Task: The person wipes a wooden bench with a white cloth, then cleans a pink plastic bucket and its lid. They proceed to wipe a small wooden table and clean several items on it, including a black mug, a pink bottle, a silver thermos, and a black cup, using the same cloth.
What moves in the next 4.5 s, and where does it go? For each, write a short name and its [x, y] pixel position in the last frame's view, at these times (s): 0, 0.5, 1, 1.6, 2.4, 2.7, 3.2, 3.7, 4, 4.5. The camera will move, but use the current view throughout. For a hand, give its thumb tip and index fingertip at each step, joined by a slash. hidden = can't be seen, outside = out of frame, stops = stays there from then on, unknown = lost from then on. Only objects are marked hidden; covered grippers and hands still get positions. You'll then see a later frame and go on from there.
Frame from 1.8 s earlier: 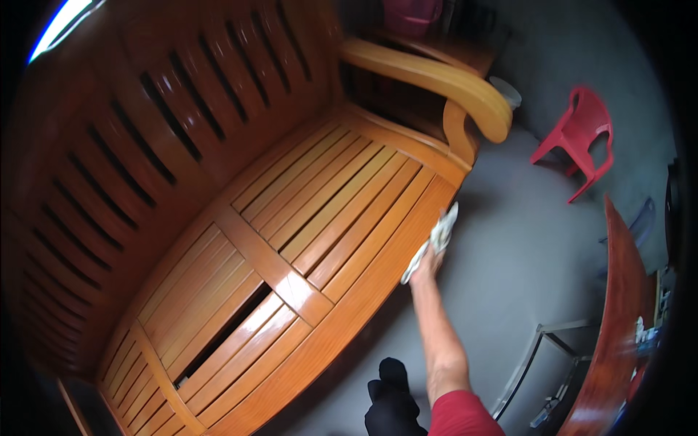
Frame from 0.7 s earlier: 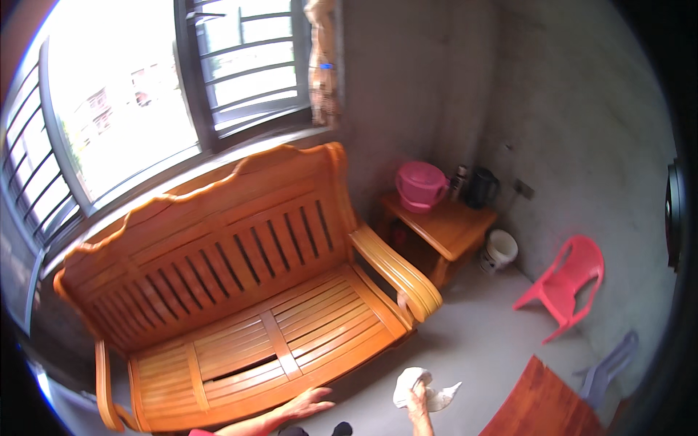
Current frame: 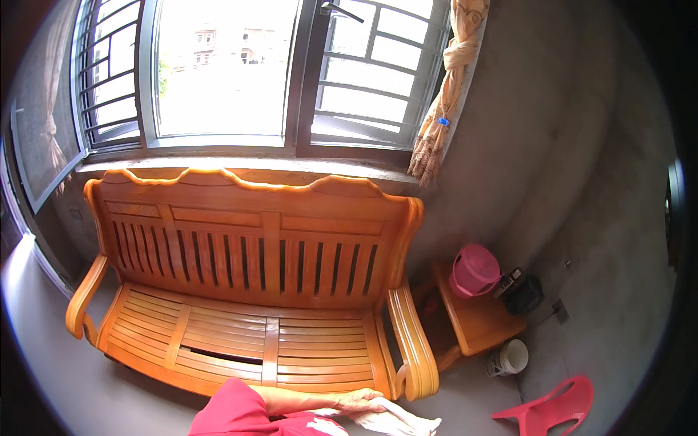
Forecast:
white cloth: [395, 421] [444, 402] [495, 389] [487, 362] [493, 352] [516, 341] [524, 337] [502, 308] [466, 318] [429, 324]
pink plastic bucket: [472, 276] [472, 276] [472, 276] [472, 276] [472, 276] [465, 277] [464, 281] [452, 321] [439, 341] [446, 346]
pink plastic bucket lid: [479, 264] [479, 264] [479, 264] [479, 264] [479, 264] [479, 263] [477, 263] [473, 302] [459, 325] [463, 332]
left hand: [386, 409]/[387, 410] [451, 379]/[455, 384] [515, 361]/[514, 361] [478, 328]/[476, 329] [458, 309]/[452, 310] [467, 280]/[456, 284] [458, 271]/[455, 276] [432, 326]/[434, 330] [415, 351]/[418, 355] [422, 347]/[425, 350]
right hand: [440, 424]/[431, 418] [476, 418]/[472, 419] [489, 391]/[477, 387] [497, 368]/[492, 355] [498, 347]/[495, 343] [522, 337]/[519, 334] [530, 332]/[526, 330] [507, 304]/[504, 297] [474, 333]/[474, 314] [431, 338]/[430, 327]

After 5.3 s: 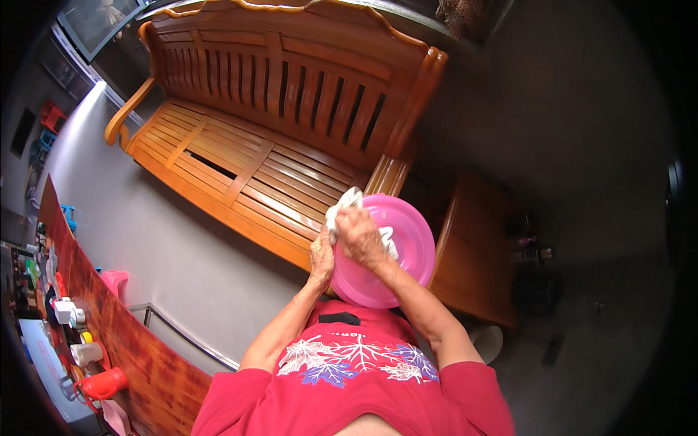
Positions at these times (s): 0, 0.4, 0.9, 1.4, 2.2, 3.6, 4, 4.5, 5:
white cloth: [348, 209] [421, 223] [402, 211] [399, 216] [361, 200] [415, 224] [429, 271] [434, 221] [442, 223]
pink plastic bucket: [380, 256] [379, 257] [382, 255] [378, 258] [377, 256] [383, 249] [381, 246] [384, 240] [389, 246]
pink plastic bucket lid: [383, 250] [386, 250] [389, 250] [381, 251] [374, 256] [392, 240] [390, 237] [399, 233] [406, 237]
left hand: [325, 228]/[335, 238] [340, 234]/[338, 245] [344, 233]/[342, 236] [340, 233]/[343, 243] [349, 228]/[360, 240] [344, 238]/[346, 239] [341, 240]/[345, 242] [344, 215]/[329, 218] [354, 216]/[342, 213]
right hand: [341, 232]/[340, 219] [419, 234]/[424, 221] [396, 232]/[394, 221] [405, 232]/[399, 219] [367, 215]/[360, 201] [420, 222]/[421, 209] [429, 260]/[443, 253] [432, 217]/[437, 201] [434, 235]/[445, 222]

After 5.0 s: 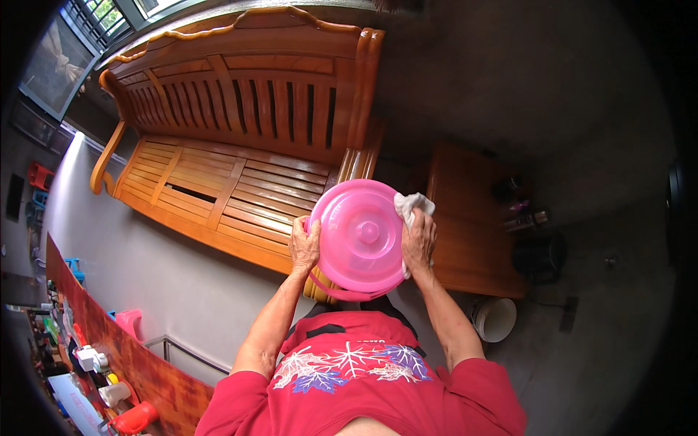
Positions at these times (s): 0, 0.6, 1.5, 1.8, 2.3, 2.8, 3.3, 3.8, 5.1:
white cloth: [412, 209] [323, 245] [387, 255] [333, 288] [422, 262] [493, 282] [503, 286] [505, 280] [332, 241]
pink plastic bucket: [359, 244] [356, 243] [357, 241] [357, 240] [375, 238] [460, 252] [476, 258] [483, 254] [481, 252]
pink plastic bucket lid: [364, 234] [358, 233] [360, 232] [359, 231] [378, 231] [462, 245] [478, 252] [495, 246] [379, 266]
left hand: [318, 220]/[309, 219] [307, 225]/[307, 218] [304, 220]/[306, 219] [305, 219]/[305, 217] [331, 221]/[330, 214] [427, 234]/[423, 220] [448, 239]/[443, 228] [485, 230]/[477, 229] [336, 301]/[329, 282]
right hand: [406, 223]/[415, 207] [326, 270]/[317, 257] [387, 268]/[389, 251] [343, 300]/[339, 284] [431, 251]/[428, 239] [499, 272]/[496, 268] [508, 277]/[505, 271] [508, 274]/[508, 266] [340, 273]/[334, 254]

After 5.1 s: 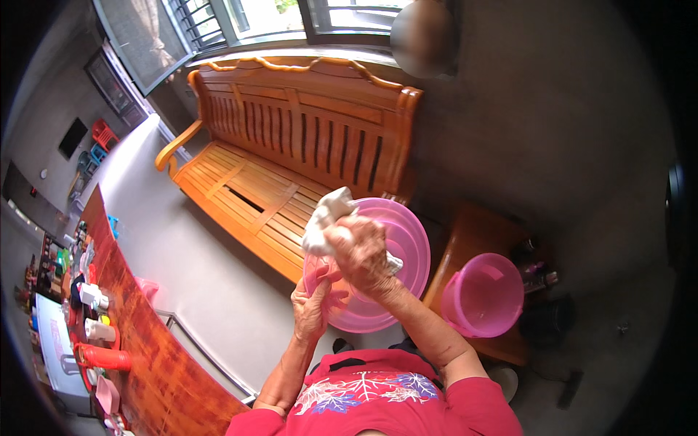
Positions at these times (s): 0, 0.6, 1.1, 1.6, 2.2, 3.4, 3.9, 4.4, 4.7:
white cloth: [330, 221] [246, 256] [335, 260] [279, 276] [243, 250] [281, 242] [254, 255] [312, 229] [253, 278]
pink plastic bucket lid: [369, 265] [284, 252] [274, 249] [252, 249] [277, 287] [279, 288] [295, 255] [276, 262] [270, 260]
left hand: [325, 282]/[326, 268] [229, 275]/[245, 261] [221, 278]/[239, 269] [263, 261]/[266, 253] [261, 284]/[278, 269] [233, 287]/[261, 263] [263, 290]/[248, 265] [252, 290]/[241, 269] [229, 291]/[234, 273]
right hand: [331, 250]/[329, 229] [249, 284]/[237, 270] [329, 247]/[339, 232] [279, 289]/[279, 266] [256, 263]/[243, 241] [291, 252]/[272, 236] [244, 268]/[238, 253] [302, 239]/[310, 214] [245, 287]/[233, 272]

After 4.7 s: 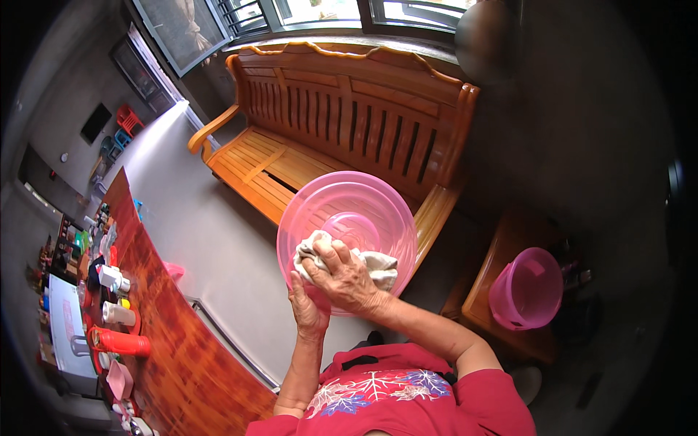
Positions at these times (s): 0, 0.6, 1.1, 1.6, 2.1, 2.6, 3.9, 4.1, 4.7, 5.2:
white cloth: [333, 257] [380, 262] [398, 212] [356, 276] [372, 266] [352, 295] [376, 232] [393, 268] [454, 326] [518, 331]
pink plastic bucket lid: [348, 240] [335, 243] [363, 249] [352, 257] [360, 258] [340, 243] [353, 259] [353, 255] [408, 242] [408, 251]
left hand: [301, 272]/[304, 253] [312, 273]/[294, 253] [328, 275]/[314, 251] [317, 275]/[308, 258] [327, 273]/[323, 257] [298, 261]/[303, 249] [324, 270]/[320, 253] [326, 262]/[322, 248] [405, 270]/[420, 254] [410, 283]/[422, 266]
right hand: [321, 267]/[311, 250] [381, 278]/[387, 253] [391, 220]/[392, 195] [366, 286]/[358, 267] [374, 277]/[369, 258] [362, 305]/[350, 287] [380, 230]/[380, 212] [392, 269]/[397, 259] [456, 323]/[452, 318] [521, 325]/[521, 319]

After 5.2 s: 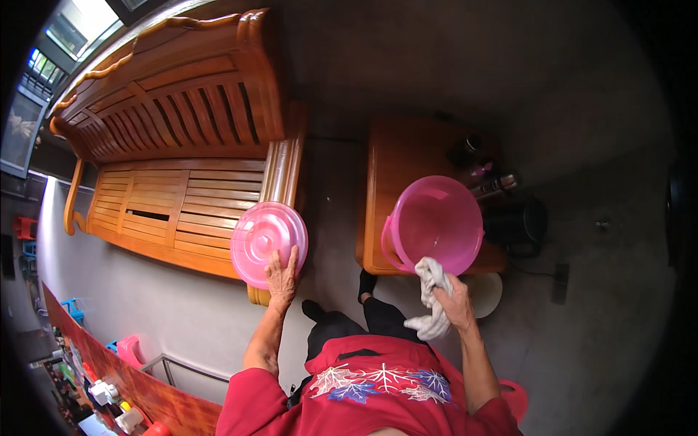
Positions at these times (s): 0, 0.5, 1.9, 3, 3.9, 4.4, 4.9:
white cloth: [433, 296] [396, 245] [407, 197] [390, 198] [382, 220] [436, 265] [401, 290]
pink plastic bucket: [434, 227] [433, 230] [423, 255] [409, 257] [407, 252] [409, 251] [424, 255]
left hand: [293, 269]/[295, 248] [295, 278]/[294, 250] [395, 240]/[381, 217] [373, 236]/[372, 215] [352, 229]/[361, 225] [376, 237]/[363, 223] [397, 236]/[385, 222]
right hand: [434, 291]/[433, 279] [398, 265]/[406, 236] [412, 218]/[413, 190] [400, 218]/[395, 195] [386, 221]/[392, 207] [429, 282]/[422, 278] [389, 263]/[386, 262]

